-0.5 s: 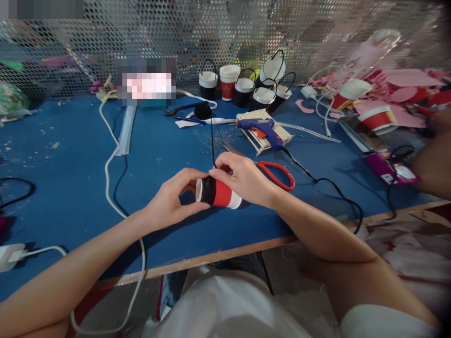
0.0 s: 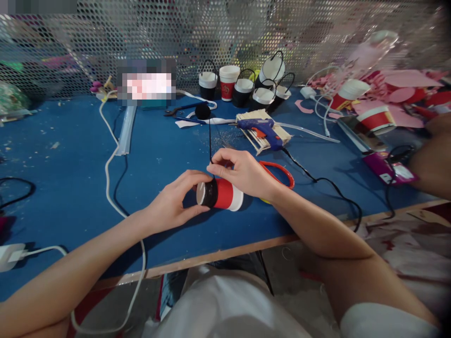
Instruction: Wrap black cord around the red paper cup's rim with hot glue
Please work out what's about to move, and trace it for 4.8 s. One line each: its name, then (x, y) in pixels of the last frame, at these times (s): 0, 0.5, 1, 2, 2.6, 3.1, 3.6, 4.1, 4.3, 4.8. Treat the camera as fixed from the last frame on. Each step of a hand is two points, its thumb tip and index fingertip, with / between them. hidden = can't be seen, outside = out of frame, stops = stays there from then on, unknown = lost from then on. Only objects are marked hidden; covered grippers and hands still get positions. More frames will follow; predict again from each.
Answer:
red paper cup with black cord wrapping: (220, 194) (217, 191) (210, 180) (205, 171) (200, 167) (200, 167) (199, 166) (199, 167) (201, 170) (203, 171)
blue hot glue gun: (261, 128) (261, 128) (260, 127) (251, 132) (242, 150) (239, 158) (239, 162) (241, 161) stops
black cord: (211, 153) (201, 138) stops
left hand: (207, 207)/(213, 180) (205, 204)/(210, 178) (199, 193)/(201, 168) (196, 184)/(196, 161) (193, 180)/(191, 158) (193, 179)/(192, 157) (193, 177)/(190, 157) (193, 181)/(191, 158) (194, 184)/(194, 159) (195, 186)/(196, 164)
right hand: (208, 166)/(215, 172) (231, 139)/(235, 153) (263, 138)/(266, 133) (249, 151)/(253, 152) (232, 168)/(241, 171) (233, 172)/(240, 179) (233, 175)/(235, 175) (235, 173)/(236, 175) (235, 172)/(238, 174) (236, 169)/(236, 169)

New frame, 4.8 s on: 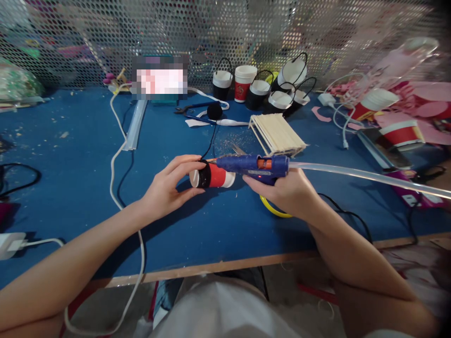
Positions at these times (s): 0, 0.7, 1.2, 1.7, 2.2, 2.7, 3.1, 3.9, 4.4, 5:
blue hot glue gun: (258, 167) (258, 172) (260, 168) (260, 168) (259, 172) (259, 167) (260, 156) (275, 126) (285, 131) (285, 131)
black cord: (213, 140) (213, 140) (213, 140) (213, 140) (213, 140) (213, 140) (213, 140) (213, 140) (213, 140) (231, 150)
left hand: (202, 190)/(205, 167) (201, 184)/(197, 159) (201, 190)/(204, 168) (202, 190)/(204, 165) (200, 182)/(197, 160) (202, 191)/(205, 169) (201, 188)/(202, 163) (199, 183)/(197, 161) (203, 195)/(210, 177) (205, 193)/(204, 168)
right hand: (248, 177)/(247, 176) (249, 182)/(246, 184) (248, 179)/(250, 180) (249, 179)/(249, 180) (248, 185)/(245, 185) (249, 175)/(249, 176) (248, 171)/(252, 174) (281, 129)/(287, 137) (217, 148)/(215, 168) (229, 139)/(234, 151)

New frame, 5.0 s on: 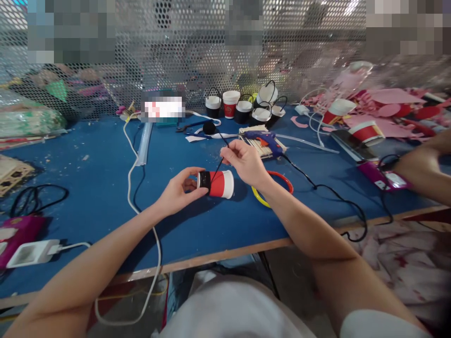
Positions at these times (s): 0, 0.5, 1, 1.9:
red paper cup with black cord wrapping: (216, 183) (223, 193) stops
left hand: (207, 192)/(205, 173) (212, 204)/(215, 182) (211, 204)/(215, 183) (212, 202)/(212, 179)
right hand: (221, 148)/(226, 157) (214, 161)/(223, 168) (212, 169)/(221, 174) (213, 170)/(222, 175)

